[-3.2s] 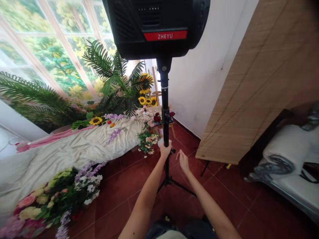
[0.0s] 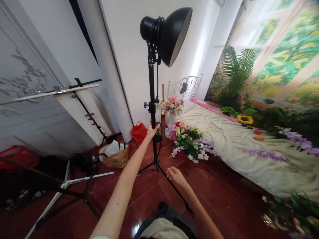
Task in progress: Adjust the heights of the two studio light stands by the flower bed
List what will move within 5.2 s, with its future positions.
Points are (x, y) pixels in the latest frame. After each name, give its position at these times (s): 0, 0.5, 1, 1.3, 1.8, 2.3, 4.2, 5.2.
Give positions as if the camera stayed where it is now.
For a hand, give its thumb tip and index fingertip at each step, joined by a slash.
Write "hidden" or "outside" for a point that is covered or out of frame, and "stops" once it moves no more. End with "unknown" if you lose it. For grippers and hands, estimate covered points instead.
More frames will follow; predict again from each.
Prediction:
black dome reflector lamp on tripod stand: (152, 106) (152, 107) (154, 108) (156, 110) (157, 110) (157, 111) (154, 108) (155, 111)
left hand: (159, 126)/(153, 119) (157, 123)/(157, 125) (157, 129)/(156, 131) stops
right hand: (168, 168)/(168, 173) (163, 153)/(163, 157) (159, 131)/(159, 132) (156, 132)/(156, 133) (158, 135)/(156, 132) (157, 134)/(157, 133) (147, 123)/(151, 117) (148, 114)/(150, 114)

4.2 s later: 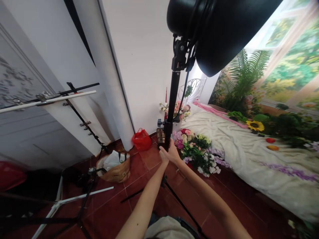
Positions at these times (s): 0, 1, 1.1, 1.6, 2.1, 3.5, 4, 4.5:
black dome reflector lamp on tripod stand: (169, 124) (169, 126) (169, 130) (169, 137) stops
right hand: (163, 146)/(167, 138) (164, 136)/(166, 133) (164, 139)/(166, 136) (163, 152)/(165, 149) (164, 154)/(164, 152) (173, 150)/(171, 150) (171, 148)/(171, 148) (169, 148)/(169, 151)

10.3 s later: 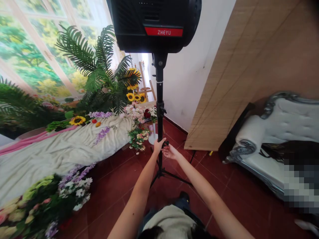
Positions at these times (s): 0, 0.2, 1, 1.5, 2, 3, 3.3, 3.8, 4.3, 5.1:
black ZHEYU studio light on tripod stand: (160, 106) (160, 106) (159, 106) (159, 122) (160, 126) (160, 112) (160, 124) (160, 126) stops
right hand: (168, 144)/(165, 148) (169, 140)/(167, 147) (167, 143)/(168, 143) (169, 142)/(169, 143) (159, 140)/(161, 133) (158, 125)/(161, 113) (159, 137)/(161, 126) (165, 141)/(164, 134) (168, 144)/(167, 143) (168, 141)/(168, 146)

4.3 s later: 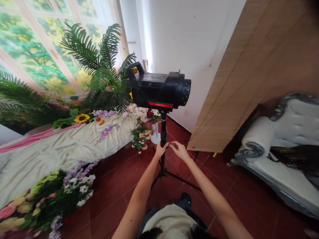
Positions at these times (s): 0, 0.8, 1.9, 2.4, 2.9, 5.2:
left hand: (168, 143)/(166, 143) (168, 142)/(167, 142) (162, 159)/(160, 157) unknown
right hand: (171, 146)/(170, 144) (171, 142)/(171, 148) (170, 143)/(168, 146) (170, 145)/(169, 145) (158, 195)/(158, 201) unknown

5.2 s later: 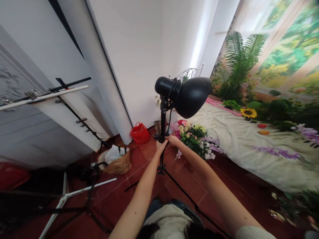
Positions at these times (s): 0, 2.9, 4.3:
black dome reflector lamp on tripod stand: (163, 127) (162, 126) (162, 111)

